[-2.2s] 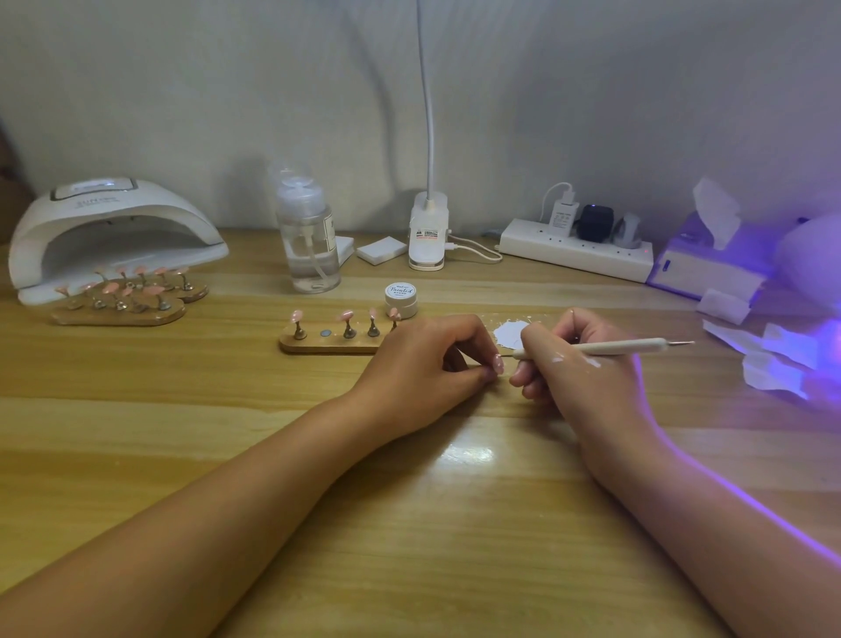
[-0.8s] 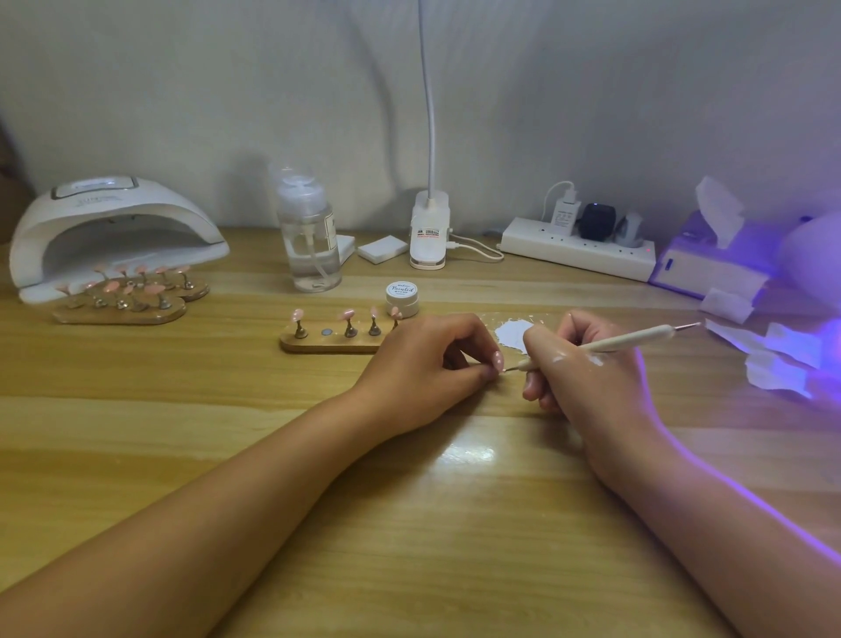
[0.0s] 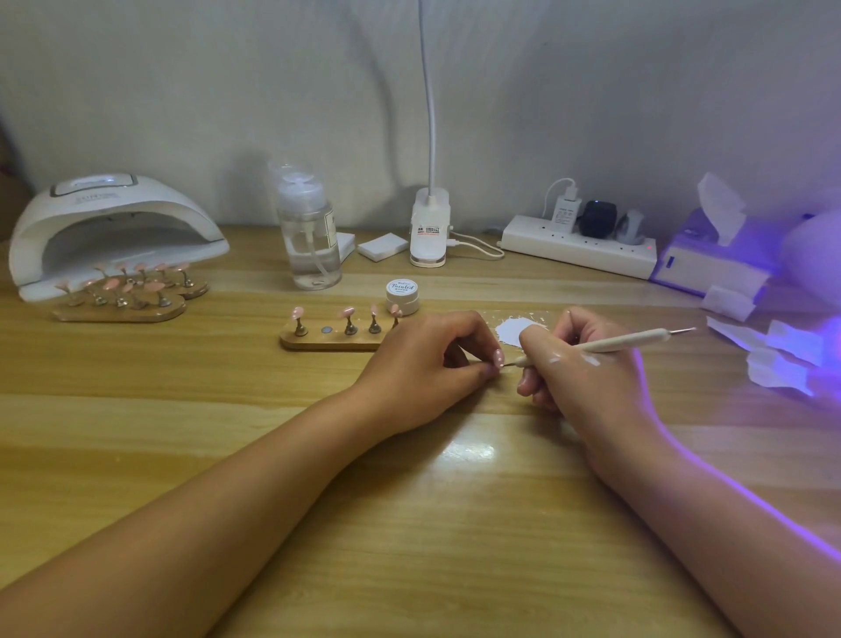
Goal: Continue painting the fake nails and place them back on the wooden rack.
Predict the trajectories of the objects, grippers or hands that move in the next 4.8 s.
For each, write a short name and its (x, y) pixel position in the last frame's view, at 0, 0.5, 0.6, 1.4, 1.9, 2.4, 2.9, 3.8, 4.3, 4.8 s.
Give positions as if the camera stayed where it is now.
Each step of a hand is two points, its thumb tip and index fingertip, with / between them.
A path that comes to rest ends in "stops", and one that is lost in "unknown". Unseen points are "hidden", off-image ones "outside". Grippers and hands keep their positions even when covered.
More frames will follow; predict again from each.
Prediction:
white dotting tool: (599, 346) (602, 345) (601, 345) (599, 346) (600, 346) (605, 342) (600, 344) (624, 340) (638, 340) (638, 341)
pink fake nail on metal stand: (498, 359) (500, 359) (500, 359) (499, 360) (500, 362) (500, 359) (499, 360) (501, 361) (498, 345) (323, 232)
left hand: (492, 368)/(499, 362) (494, 367)/(499, 363) (493, 368)/(498, 362) (493, 366)/(499, 360) (496, 367)/(501, 361) (493, 366)/(498, 362) (493, 368)/(498, 362) (494, 369)/(499, 365) (495, 349)/(501, 346) (341, 256)/(335, 248)
right hand: (528, 344)/(538, 360) (528, 340)/(549, 357) (529, 342)/(545, 360) (525, 334)/(549, 352) (525, 333)/(545, 347) (533, 338)/(556, 354) (529, 341)/(541, 359) (554, 321)/(573, 340) (579, 288)/(586, 323) (578, 296)/(582, 333)

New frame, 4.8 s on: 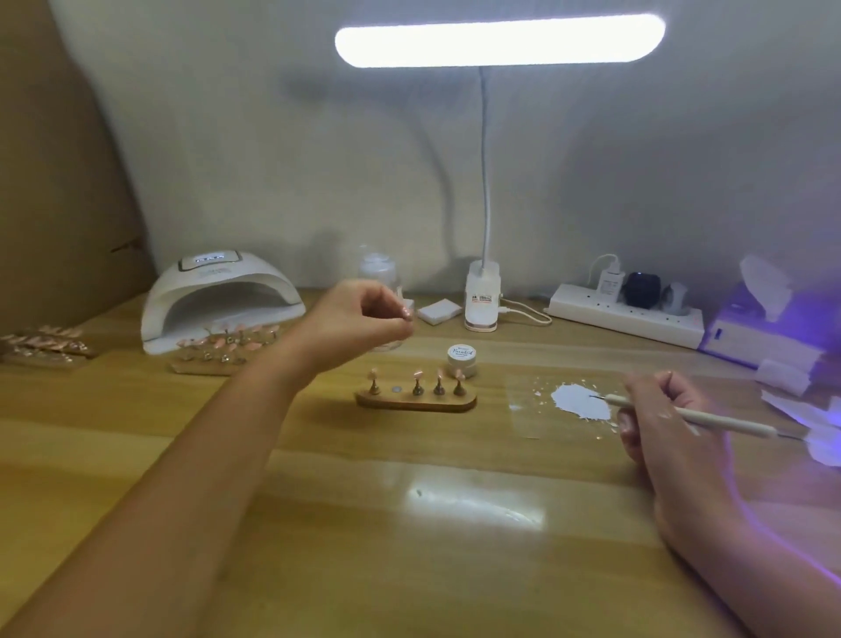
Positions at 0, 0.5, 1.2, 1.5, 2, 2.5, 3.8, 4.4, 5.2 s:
white dotting tool: (690, 416) (683, 416) (679, 417) (681, 417) (653, 403) (643, 411) stops
pink fake nail on metal stand: (407, 312) (393, 377) hidden hidden hidden (396, 382) stops
pink fake nail on metal stand: (418, 383) (418, 383) (417, 382) (417, 384) (446, 368) (540, 426) (541, 417) (543, 410) (546, 421)
left hand: (416, 328)/(411, 321) (400, 388)/(403, 379) (422, 385)/(425, 371) (423, 382)/(418, 379) (454, 372)/(449, 367) (545, 433)/(542, 431) (551, 421)/(549, 423) (550, 418)/(549, 419) (542, 424)/(550, 428)
right hand: (629, 370)/(635, 406) (619, 372)/(635, 409) (614, 373)/(624, 408) (606, 359)/(621, 392) (618, 389)/(632, 399) (605, 395)/(626, 409) stops

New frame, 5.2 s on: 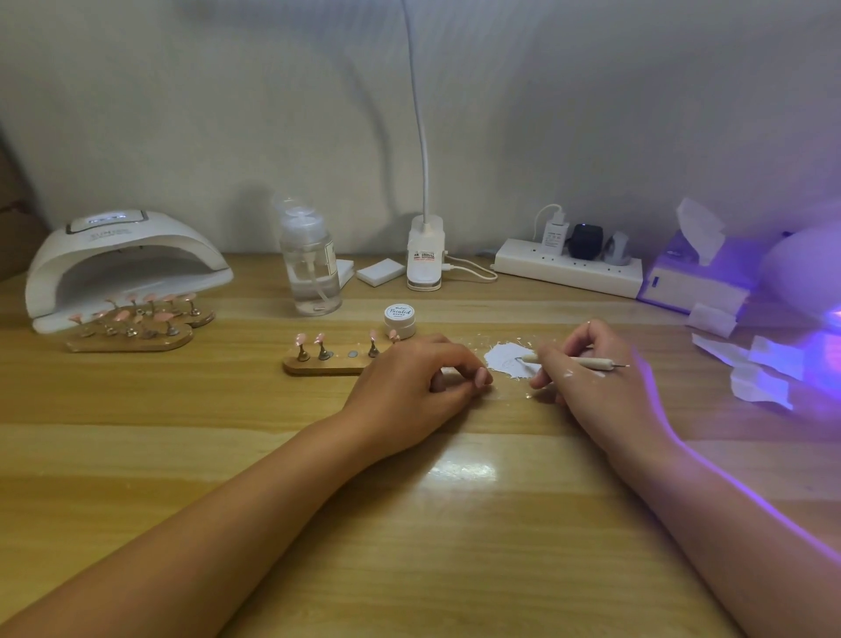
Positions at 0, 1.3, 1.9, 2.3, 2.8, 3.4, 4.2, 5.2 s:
white dotting tool: (576, 362) (582, 359) (585, 357) (580, 360) (588, 341) (572, 370) stops
right hand: (538, 343)/(557, 358) (552, 348)/(567, 361) (554, 347)/(569, 358) (549, 349)/(563, 359) (554, 298)/(554, 312) (514, 353)/(529, 366) stops

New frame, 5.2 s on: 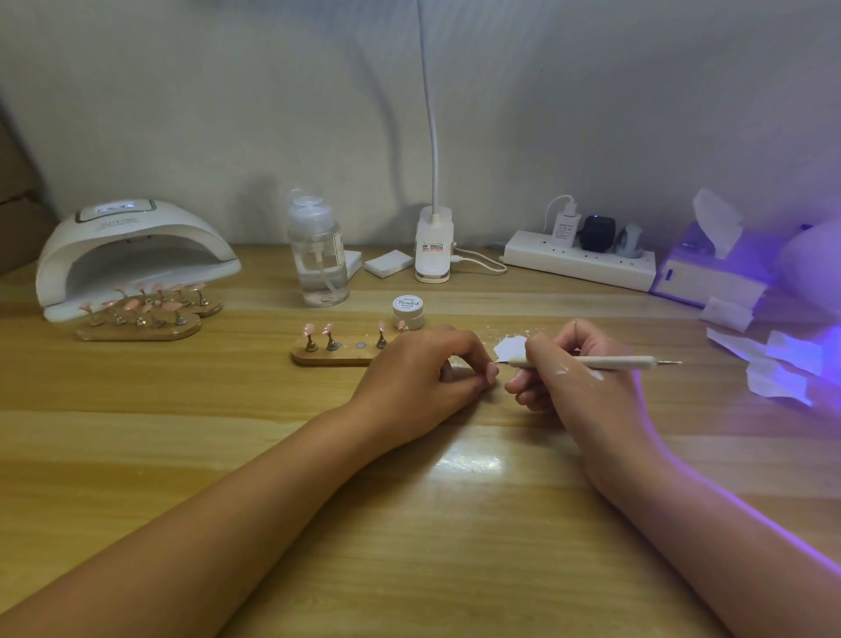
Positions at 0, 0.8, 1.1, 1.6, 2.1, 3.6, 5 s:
white dotting tool: (589, 362) (586, 363) (584, 363) (584, 363) (584, 363) (585, 362) (616, 347)
right hand: (524, 342)/(543, 357) (521, 348)/(542, 359) (520, 348)/(540, 358) (521, 350)/(538, 360) (520, 350)/(538, 360) (523, 347)/(540, 360) (557, 295)/(572, 323)

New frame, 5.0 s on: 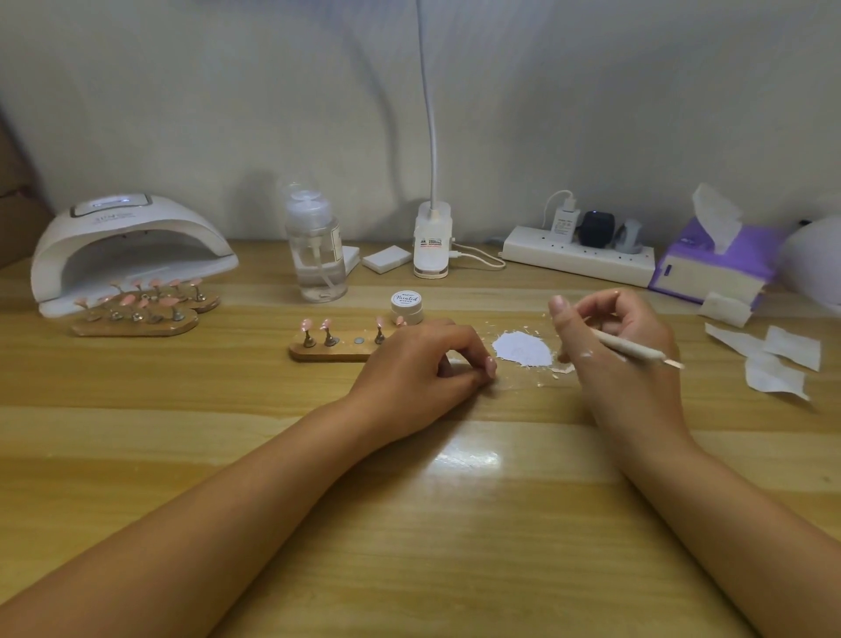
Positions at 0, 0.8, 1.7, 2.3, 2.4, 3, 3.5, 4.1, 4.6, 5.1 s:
white dotting tool: (615, 342) (590, 341) (580, 351) (575, 352) (579, 351) (603, 336) (586, 352) (583, 358) stops
right hand: (556, 290)/(571, 318) (550, 324)/(564, 332) (540, 340)/(554, 353) (536, 334)/(551, 350) (540, 338)/(555, 351) (577, 290)/(575, 306) (523, 327)/(543, 335) (520, 345)/(547, 363) stops

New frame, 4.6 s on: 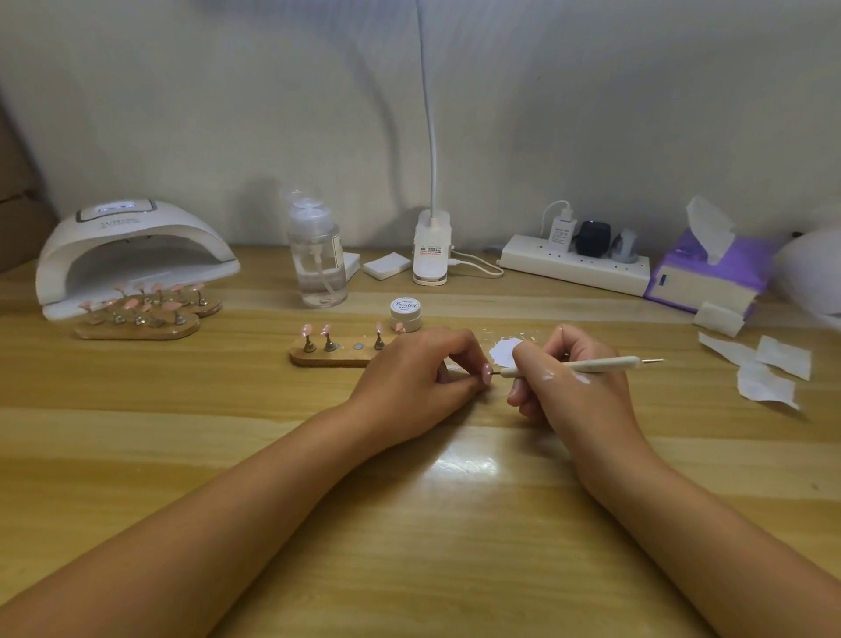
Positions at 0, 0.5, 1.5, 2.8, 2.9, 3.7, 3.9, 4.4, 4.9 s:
white dotting tool: (576, 367) (575, 366) (575, 367) (590, 352) (582, 355) (603, 346) (581, 350) (575, 367) (569, 369)
right hand: (514, 354)/(538, 370) (517, 354)/(539, 368) (518, 354)/(541, 368) (545, 338)/(563, 352) (537, 341)/(555, 356) (569, 308)/(575, 328) (532, 314)/(539, 334) (507, 359)/(536, 373) (505, 363)/(529, 376)

